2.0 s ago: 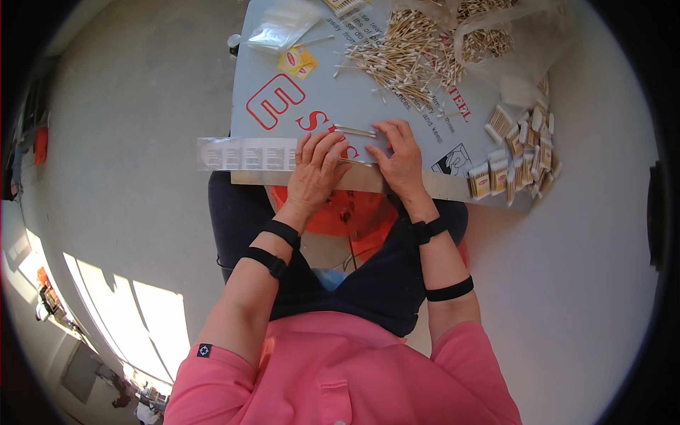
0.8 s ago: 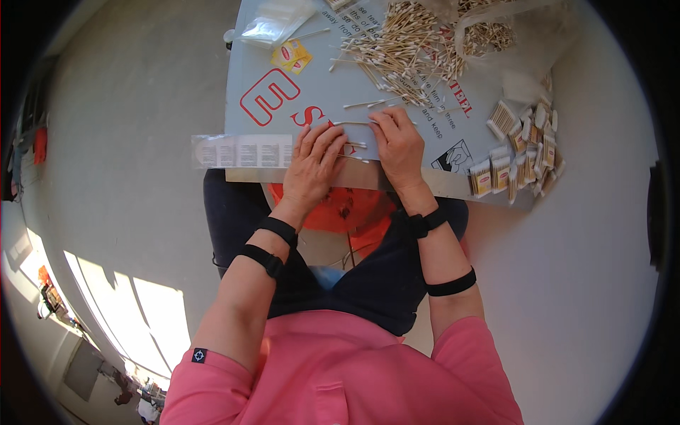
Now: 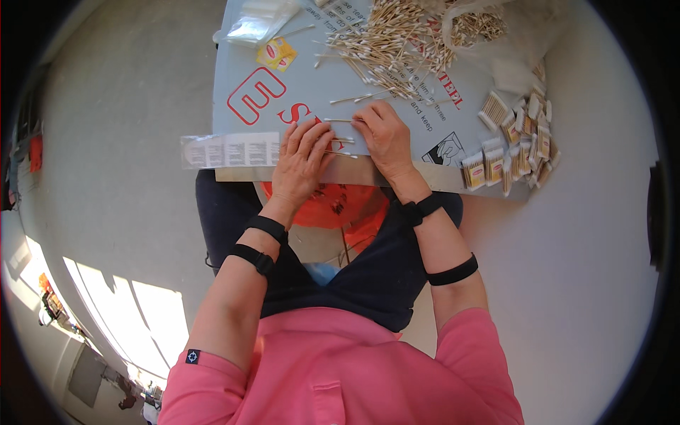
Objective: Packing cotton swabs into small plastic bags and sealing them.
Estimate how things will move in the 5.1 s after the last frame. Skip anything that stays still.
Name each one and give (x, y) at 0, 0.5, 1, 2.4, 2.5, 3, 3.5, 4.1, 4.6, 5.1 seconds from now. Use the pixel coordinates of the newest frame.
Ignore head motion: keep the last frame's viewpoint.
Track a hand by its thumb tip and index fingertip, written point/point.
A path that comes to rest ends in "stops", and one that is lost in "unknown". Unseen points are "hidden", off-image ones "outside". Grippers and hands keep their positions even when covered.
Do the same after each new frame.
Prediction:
right hand: (362, 121)/(364, 117) (344, 106)/(347, 101) (355, 98)/(353, 90) (389, 107)/(389, 100) (364, 108)/(365, 100) (376, 106)/(373, 99) (371, 110)/(375, 100) (348, 129)/(349, 121) (358, 123)/(358, 113) (378, 116)/(378, 107)

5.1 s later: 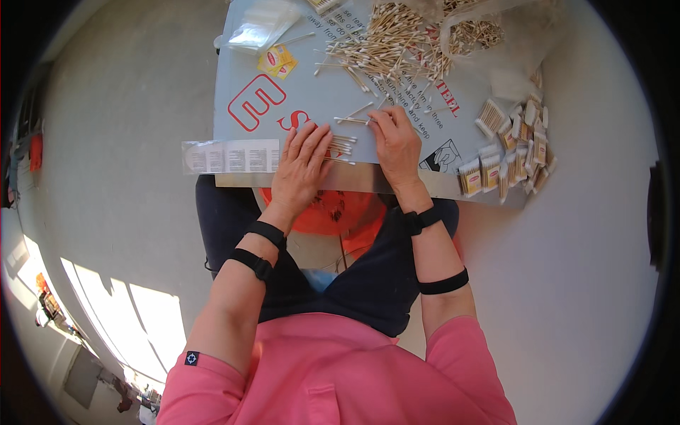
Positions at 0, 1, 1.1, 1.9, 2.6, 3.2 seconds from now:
right hand: (375, 124)/(375, 115) (373, 121)/(378, 119) (378, 122)/(383, 119) (388, 133)/(393, 123) (350, 132)/(352, 127) (396, 136)/(408, 123)

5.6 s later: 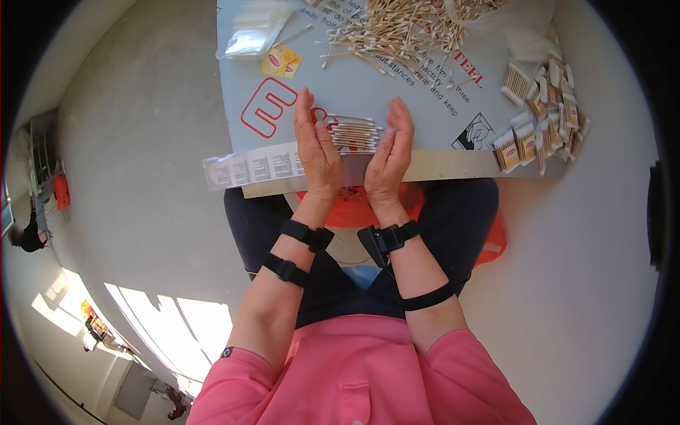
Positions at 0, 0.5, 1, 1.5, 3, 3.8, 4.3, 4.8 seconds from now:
bunch of wooden cotton swabs: (353, 133) (351, 133) (352, 134) (351, 134) (317, 147) (283, 160) stops
left hand: (317, 122)/(299, 94) (356, 162)/(316, 104) (343, 140)/(320, 96) (333, 121)/(320, 88) (301, 140)/(280, 109) (266, 152)/(245, 126) (259, 152)/(240, 128) (239, 185)/(234, 171)
right hand: (393, 126)/(396, 103) (406, 130)/(403, 106) (390, 136)/(392, 112) (376, 126)/(379, 99) (339, 134)/(332, 107) (306, 145)/(296, 121) (320, 140)/(313, 114) (292, 171)/(281, 135)

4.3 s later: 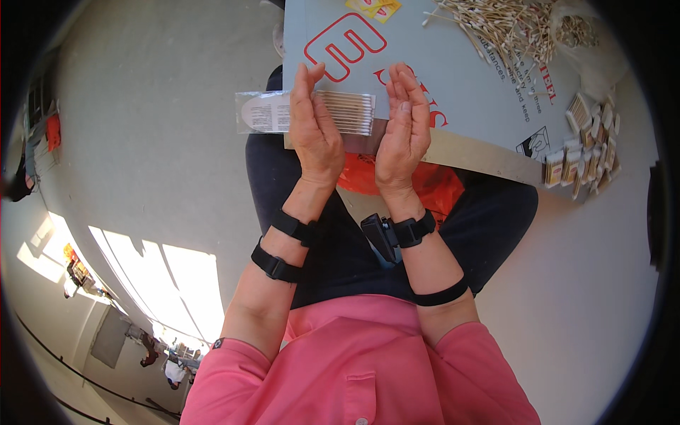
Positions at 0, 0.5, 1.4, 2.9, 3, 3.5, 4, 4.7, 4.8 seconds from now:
bunch of wooden cotton swabs: (345, 113) (336, 109) hidden hidden hidden (331, 104) stops
left hand: (319, 97)/(302, 62) (283, 133)/(278, 113) (304, 108)/(292, 104) (307, 115)/(314, 106) (308, 116)/(314, 108) (308, 117)/(315, 111) (306, 119)/(314, 116) (301, 108)/(287, 106) (305, 111)/(292, 112)
right hand: (403, 103)/(400, 71) (343, 127)/(345, 83) unknown

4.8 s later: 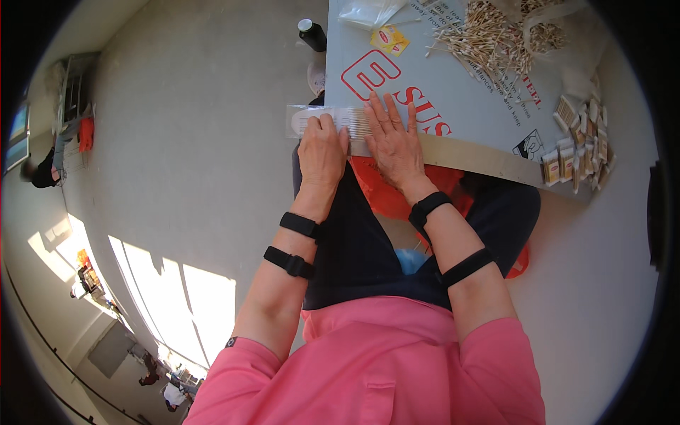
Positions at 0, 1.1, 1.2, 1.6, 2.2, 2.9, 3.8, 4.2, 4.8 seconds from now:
bunch of wooden cotton swabs: (360, 122) (349, 118) (348, 119) (339, 123) (335, 123) (329, 124) (323, 114) stops
left hand: (339, 127)/(328, 128) (333, 125)/(327, 131) (332, 127)/(324, 130) (302, 123)/(279, 136) (315, 126)/(301, 131) (309, 120)/(318, 115) (317, 113)/(326, 107) (323, 113)/(327, 107) (323, 114)/(327, 107)
right hand: (367, 136)/(367, 105) (349, 136)/(346, 105) stops

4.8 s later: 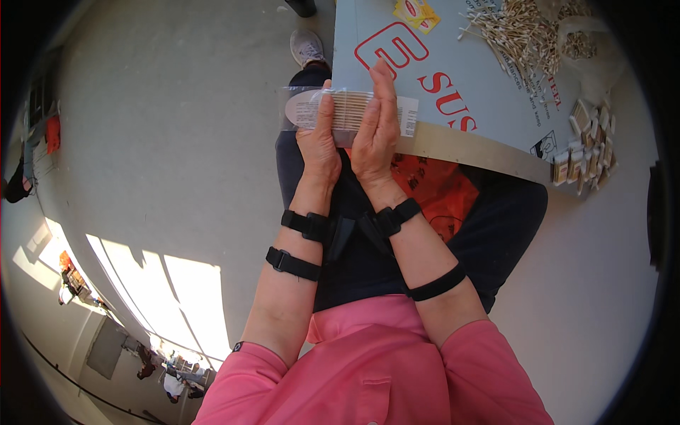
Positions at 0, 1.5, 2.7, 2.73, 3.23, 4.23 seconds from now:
small yellow paper label: (416, 13) (416, 13) (415, 14) (416, 14) (440, 24) (331, 239)
left hand: (326, 95)/(327, 84) (327, 94)/(325, 82) (333, 156)/(323, 131) (334, 160)/(324, 134) (341, 176)/(350, 154) (336, 235)/(334, 218)
right hand: (377, 99)/(376, 67) (429, 103)/(424, 76) (415, 17)/(430, 14) (416, 18)/(431, 13) (432, 24)/(445, 25) (363, 234)/(367, 165)

